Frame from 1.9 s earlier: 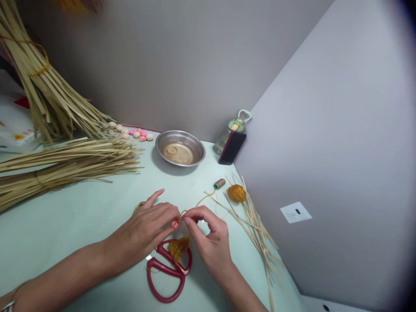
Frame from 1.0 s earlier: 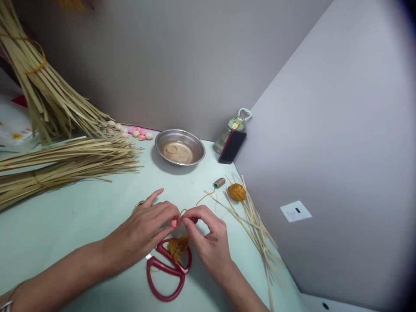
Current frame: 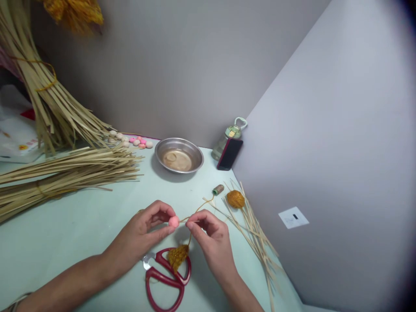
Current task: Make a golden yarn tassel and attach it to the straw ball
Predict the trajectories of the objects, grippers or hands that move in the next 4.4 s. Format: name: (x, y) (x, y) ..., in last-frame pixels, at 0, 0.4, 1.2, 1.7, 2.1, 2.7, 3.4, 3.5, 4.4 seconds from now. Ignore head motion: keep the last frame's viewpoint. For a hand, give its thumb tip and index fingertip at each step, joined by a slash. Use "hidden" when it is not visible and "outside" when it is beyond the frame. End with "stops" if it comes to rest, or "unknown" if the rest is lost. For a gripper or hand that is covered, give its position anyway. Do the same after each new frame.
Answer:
golden yarn tassel: (177, 257) (177, 257) (177, 257) (177, 252) (174, 235) (180, 266) (119, 285) (116, 282) (113, 292)
pink bead: (174, 222) (176, 225) (179, 221) (181, 217) (170, 223) (185, 262) (127, 273) (126, 268) (128, 268)
thin straw threading sliver: (184, 221) (186, 224) (189, 221) (201, 214) (197, 212) (189, 215) (181, 217) (178, 216) hidden
left hand: (178, 223)/(175, 222) (180, 227)/(178, 223) (175, 222)/(177, 224) (170, 216)/(165, 220) (169, 210)/(169, 217) (166, 215)/(168, 208) (135, 227)/(134, 231) (135, 226)/(138, 223) (143, 222)/(146, 196)
right hand: (189, 222)/(188, 226) (183, 226)/(182, 229) (186, 221)/(186, 225) (204, 210)/(203, 215) (196, 219)/(193, 204) (177, 240)/(177, 241) (195, 227)/(186, 225) (189, 227)/(180, 225) (158, 225)/(159, 227)

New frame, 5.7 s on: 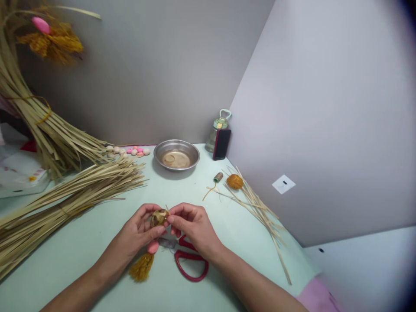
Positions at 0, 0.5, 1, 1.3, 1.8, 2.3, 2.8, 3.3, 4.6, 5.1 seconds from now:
thin straw threading sliver: hidden (179, 201) (168, 210) (169, 209) (167, 211) (175, 219) (174, 220) (175, 219) (177, 218) (163, 218)
left hand: (165, 222)/(161, 210) (160, 214)/(161, 207) (159, 216)/(161, 209) (161, 219)/(164, 209) (165, 223)/(163, 213) (159, 216)/(160, 210) (160, 218)/(161, 211) (159, 217)/(159, 210) (159, 217)/(158, 210) (165, 226)/(159, 216)
right hand: (166, 217)/(167, 218) (181, 204)/(182, 207) (165, 224)/(168, 213) (166, 218)/(169, 219) (165, 218)/(169, 218) (174, 221)/(171, 225) (174, 222)/(170, 225) (174, 221)/(172, 225) (177, 221)/(174, 225) (162, 225)/(166, 224)

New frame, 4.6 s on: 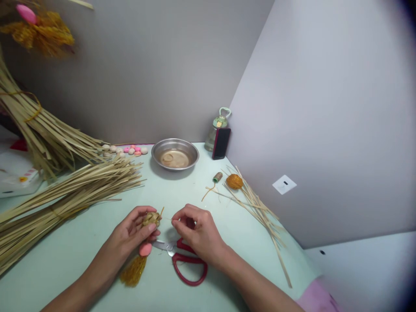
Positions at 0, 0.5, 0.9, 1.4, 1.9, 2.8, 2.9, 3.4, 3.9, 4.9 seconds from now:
golden yarn tassel: (133, 270) (136, 274) (135, 273) (136, 273) (137, 271) (135, 269) (135, 268) (136, 269) (141, 260) (133, 260)
woven straw ball: (151, 220) (154, 226) (159, 223) (154, 229) (153, 229) (149, 225) (149, 225) (150, 228) (152, 224) (146, 240)
thin straw threading sliver: (175, 220) (160, 221) (164, 218) (165, 219) (165, 220) (159, 228) (159, 228) (158, 232) (160, 229) (160, 241)
left hand: (156, 220)/(155, 212) (162, 228)/(156, 218) (162, 230)/(163, 215) (166, 236)/(166, 221) (162, 227)/(164, 221) (159, 225)/(159, 216) (159, 226)/(160, 217) (155, 229)/(160, 219) (152, 229)/(156, 214) (145, 224)/(141, 236)
right hand: (174, 224)/(172, 228) (159, 229)/(163, 226) (164, 222)/(167, 224) (159, 233)/(159, 234) (166, 224)/(164, 225) (159, 236)/(164, 237) (159, 237)/(165, 238) (159, 239)/(163, 239) (160, 229)/(162, 234) (162, 235)/(164, 241)

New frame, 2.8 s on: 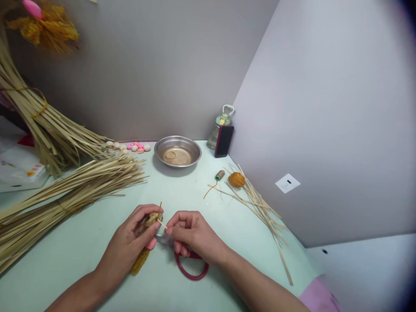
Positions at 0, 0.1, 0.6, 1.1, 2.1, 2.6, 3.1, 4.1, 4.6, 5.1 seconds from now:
golden yarn tassel: (139, 262) (139, 261) (140, 262) (145, 253) (137, 253) (132, 256) (131, 255) (143, 235) hidden hidden
pink bead: (151, 244) (151, 243) (152, 244) (154, 241) (154, 246) (148, 238) (144, 240) (138, 240) (135, 241) hidden
woven straw ball: (152, 220) (152, 220) (153, 223) (155, 219) (150, 235) (139, 231) (144, 219) (158, 217) (155, 242) (137, 259)
thin straw threading sliver: (162, 224) (163, 223) (162, 227) (163, 224) (164, 236) hidden hidden hidden hidden hidden
left hand: (162, 221)/(162, 212) (162, 221)/(163, 213) (158, 225)/(163, 215) (156, 224)/(159, 210) (149, 219)/(144, 231) (146, 211)/(146, 216) (148, 215)/(149, 214) (163, 228)/(154, 225) (138, 241)/(150, 239) unknown
right hand: (163, 231)/(167, 233) (162, 232)/(168, 233) (163, 233)/(166, 234) (163, 224)/(165, 229) (165, 230)/(167, 236) (177, 213)/(171, 210) (145, 219)/(145, 222) (157, 211)/(156, 212) (155, 229)/(160, 225) (146, 247)/(147, 245)

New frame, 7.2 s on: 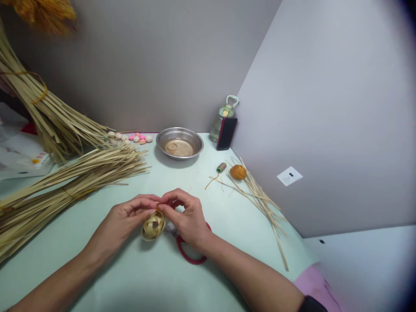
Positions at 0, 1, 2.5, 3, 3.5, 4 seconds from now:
woven straw ball: (153, 225) (139, 229) (149, 214) (154, 210) (151, 219) (151, 193)
left hand: (157, 207)/(157, 211) (147, 207)/(146, 211) (150, 199)/(155, 210) (157, 216)/(158, 219) (151, 211)/(142, 218) (143, 194)/(149, 196)
right hand: (159, 206)/(158, 206) (151, 222)/(149, 222) (159, 214)/(160, 218) (159, 218)/(159, 220) (163, 216)/(163, 219) (166, 206)/(165, 209)

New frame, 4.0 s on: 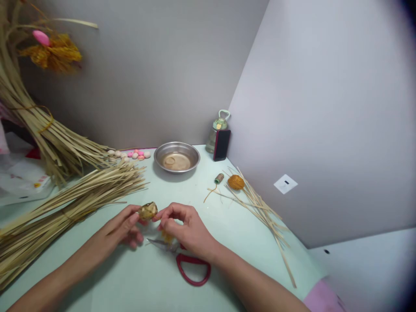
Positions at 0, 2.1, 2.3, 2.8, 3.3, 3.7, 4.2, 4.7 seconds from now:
golden yarn tassel: (168, 236) (157, 223) (174, 217) (151, 223) (156, 231) (158, 236) (165, 232) (165, 232)
pink bead: hidden (157, 209) (166, 203) (157, 207) (165, 225) (170, 237) (173, 235) (173, 235)
woven straw ball: (148, 211) (163, 175) (165, 177) (154, 180) (166, 208) (173, 224) (187, 222) (187, 222)
short golden yarn strand: (210, 192) (210, 192) (210, 192) (210, 192) (210, 192) (200, 198) (203, 193) (194, 201)
left hand: (141, 213)/(148, 213) (159, 164)/(161, 165) (163, 164)/(163, 166) (159, 164)/(155, 166) unknown
right hand: (164, 224)/(162, 227) (165, 189)/(161, 163) (166, 190)/(164, 164) (211, 150)/(206, 148) (222, 171)/(216, 171) (210, 194)/(206, 198) (205, 190)/(205, 190) (203, 191)/(204, 191)

